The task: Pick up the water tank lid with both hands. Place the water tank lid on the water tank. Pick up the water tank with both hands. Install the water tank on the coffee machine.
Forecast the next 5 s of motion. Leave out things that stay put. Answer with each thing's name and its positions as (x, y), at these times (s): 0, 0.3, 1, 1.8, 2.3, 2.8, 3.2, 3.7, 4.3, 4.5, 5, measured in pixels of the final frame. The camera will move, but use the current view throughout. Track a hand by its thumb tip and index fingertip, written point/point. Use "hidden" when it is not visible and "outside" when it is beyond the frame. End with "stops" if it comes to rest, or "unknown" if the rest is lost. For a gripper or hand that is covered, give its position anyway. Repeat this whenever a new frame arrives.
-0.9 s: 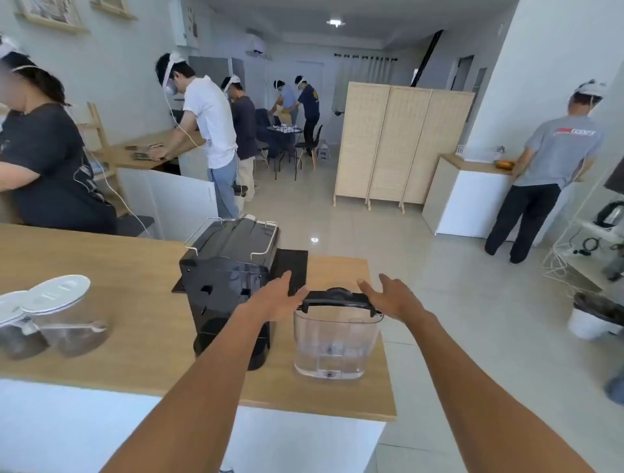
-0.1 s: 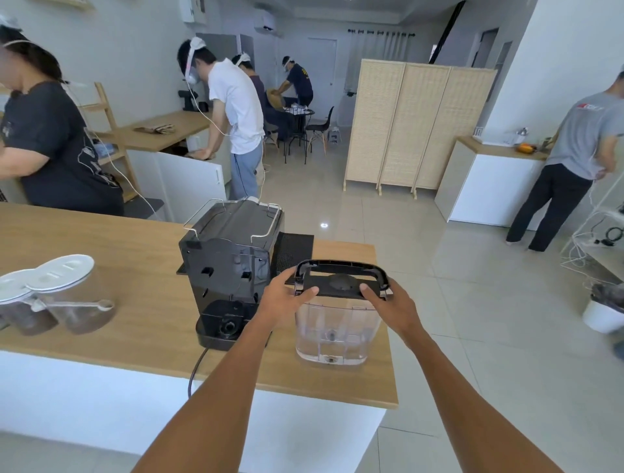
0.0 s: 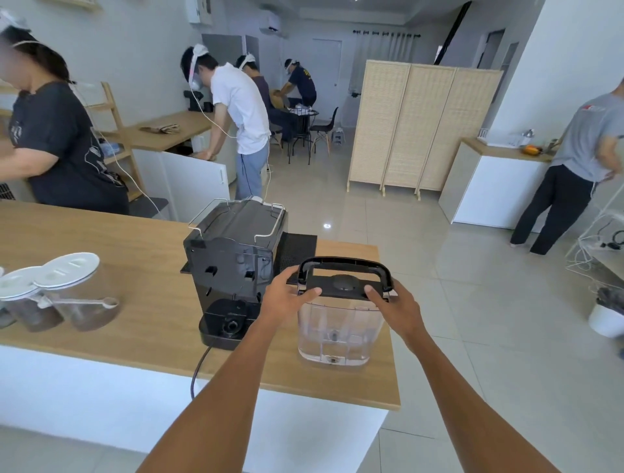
black water tank lid with handle: (343, 284) (343, 283) (345, 283) (345, 289) (345, 291) (345, 292) (340, 293) (289, 277) (225, 250) stops
clear plastic water tank: (337, 332) (337, 332) (337, 332) (337, 332) (337, 332) (340, 333) (336, 336) (284, 327) (217, 293) stops
left hand: (320, 289)/(297, 266) (321, 286)/(295, 268) (309, 258)/(303, 281) (313, 290)/(304, 267) (321, 300)/(309, 269) (330, 315)/(306, 271) (322, 319)/(300, 273) (262, 309)/(238, 257) (195, 270)/(174, 224) (191, 265)/(171, 221) (196, 266)/(179, 226)
right hand: (367, 285)/(374, 278) (370, 285)/(378, 271) (385, 264)/(380, 264) (371, 298)/(385, 272) (374, 305)/(384, 277) (359, 327)/(384, 284) (357, 327)/(378, 283) (309, 313)/(334, 266) (244, 282)/(277, 242) (242, 279)/(272, 241) (245, 276)/(271, 240)

